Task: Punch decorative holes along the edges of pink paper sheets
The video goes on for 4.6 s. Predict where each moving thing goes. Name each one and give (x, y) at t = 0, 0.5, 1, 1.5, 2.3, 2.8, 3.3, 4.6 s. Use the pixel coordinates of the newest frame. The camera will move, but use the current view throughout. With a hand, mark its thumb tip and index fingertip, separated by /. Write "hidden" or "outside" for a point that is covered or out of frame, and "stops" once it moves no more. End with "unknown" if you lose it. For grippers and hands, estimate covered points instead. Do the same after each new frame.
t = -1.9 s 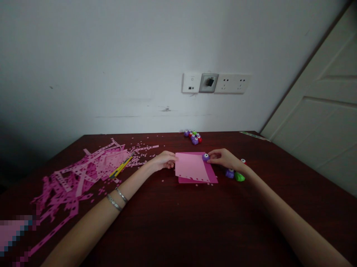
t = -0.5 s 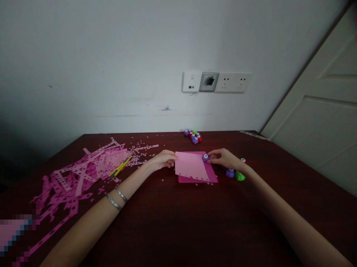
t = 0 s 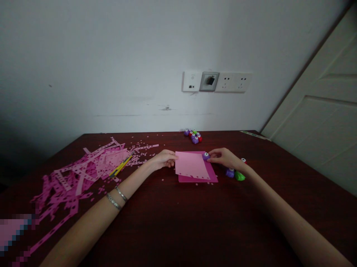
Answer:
light pink paper sheet: (191, 165) (191, 166) (192, 166) (192, 167) (195, 170) stops
left hand: (180, 159)/(177, 159) (180, 159)/(177, 159) (180, 159)/(177, 160) (180, 160)/(177, 160) (198, 182)/(194, 163) (199, 180)/(194, 162) (200, 178)/(195, 162) (204, 158)/(199, 163)
right hand: (208, 160)/(206, 158) (208, 160)/(207, 157) (207, 160)/(207, 158) (206, 161)/(205, 159) (206, 162)/(204, 161) (205, 161)/(203, 160) (205, 161)/(203, 158) (201, 160)/(206, 161)

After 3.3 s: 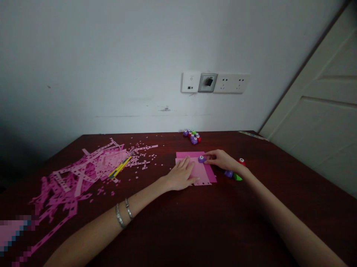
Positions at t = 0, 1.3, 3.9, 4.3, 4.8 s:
purple craft punch: (194, 141) (194, 141) (198, 138) (198, 142) (201, 144)
left hand: (199, 179)/(194, 162) (203, 158)/(198, 164) (201, 142)/(196, 144) (199, 148)/(196, 145) (197, 147)/(201, 145)

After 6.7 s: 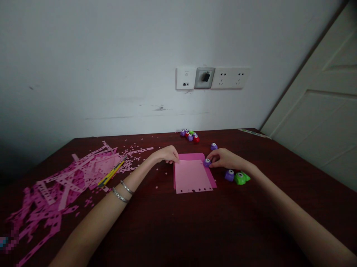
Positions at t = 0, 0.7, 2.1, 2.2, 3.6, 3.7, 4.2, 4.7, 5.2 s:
left hand: (179, 162)/(177, 164) (178, 160)/(177, 161) (178, 161)/(177, 161) (179, 160)/(176, 161) (179, 161)/(177, 161) (179, 161)/(177, 161) (183, 160)/(178, 160) (193, 162)/(189, 163) (195, 160)/(191, 167)
right hand: (209, 166)/(206, 163) (208, 166)/(205, 163) (207, 167)/(203, 163) (207, 166)/(204, 163) (207, 167)/(203, 162) (207, 167)/(203, 163) (207, 167)/(203, 163) (207, 160)/(207, 160) (203, 158)/(214, 166)

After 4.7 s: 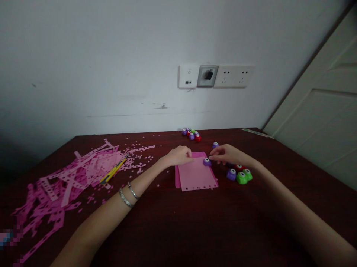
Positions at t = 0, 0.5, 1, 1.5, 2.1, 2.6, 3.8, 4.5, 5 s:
purple craft punch: (206, 162) (206, 162) (206, 163) (206, 162) (207, 163) (206, 162) (217, 157) hidden hidden
left hand: (195, 161)/(190, 162) (197, 158)/(193, 165) (201, 156)/(196, 165) (211, 156)/(202, 166) (208, 162)/(202, 165) (204, 185)/(196, 164) unknown
right hand: (209, 158)/(209, 159) (205, 157)/(216, 165) (203, 160)/(215, 167) (204, 161)/(214, 167) (202, 165)/(214, 165) (205, 159)/(210, 160) (219, 159)/(215, 154) (212, 163)/(214, 166) (212, 164)/(213, 168)

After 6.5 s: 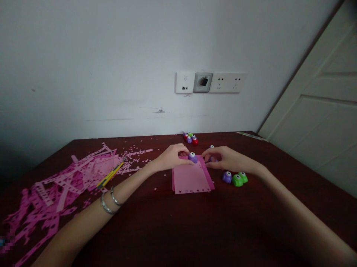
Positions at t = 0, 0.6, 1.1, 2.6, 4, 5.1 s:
light pink paper sheet: (191, 179) (191, 179) (191, 179) (188, 170) stops
purple craft punch: (192, 157) (197, 161) (199, 163) (206, 166) stops
left hand: (194, 163)/(191, 157) (199, 170)/(195, 162) (195, 169)/(192, 163) (173, 160)/(174, 161) stops
right hand: (207, 165)/(201, 160) (202, 169)/(197, 164) (203, 170)/(200, 165) (208, 170)/(206, 166) (206, 170)/(203, 167) (205, 170)/(203, 167)

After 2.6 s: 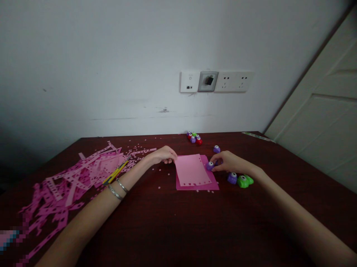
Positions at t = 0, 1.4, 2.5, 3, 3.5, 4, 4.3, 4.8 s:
left hand: (176, 160)/(177, 160) (177, 162)/(177, 162) (177, 161)/(177, 162) (178, 161)/(177, 161) (177, 161)/(177, 161) (177, 162)/(177, 161) (178, 162)/(177, 162) (189, 166)/(184, 158)

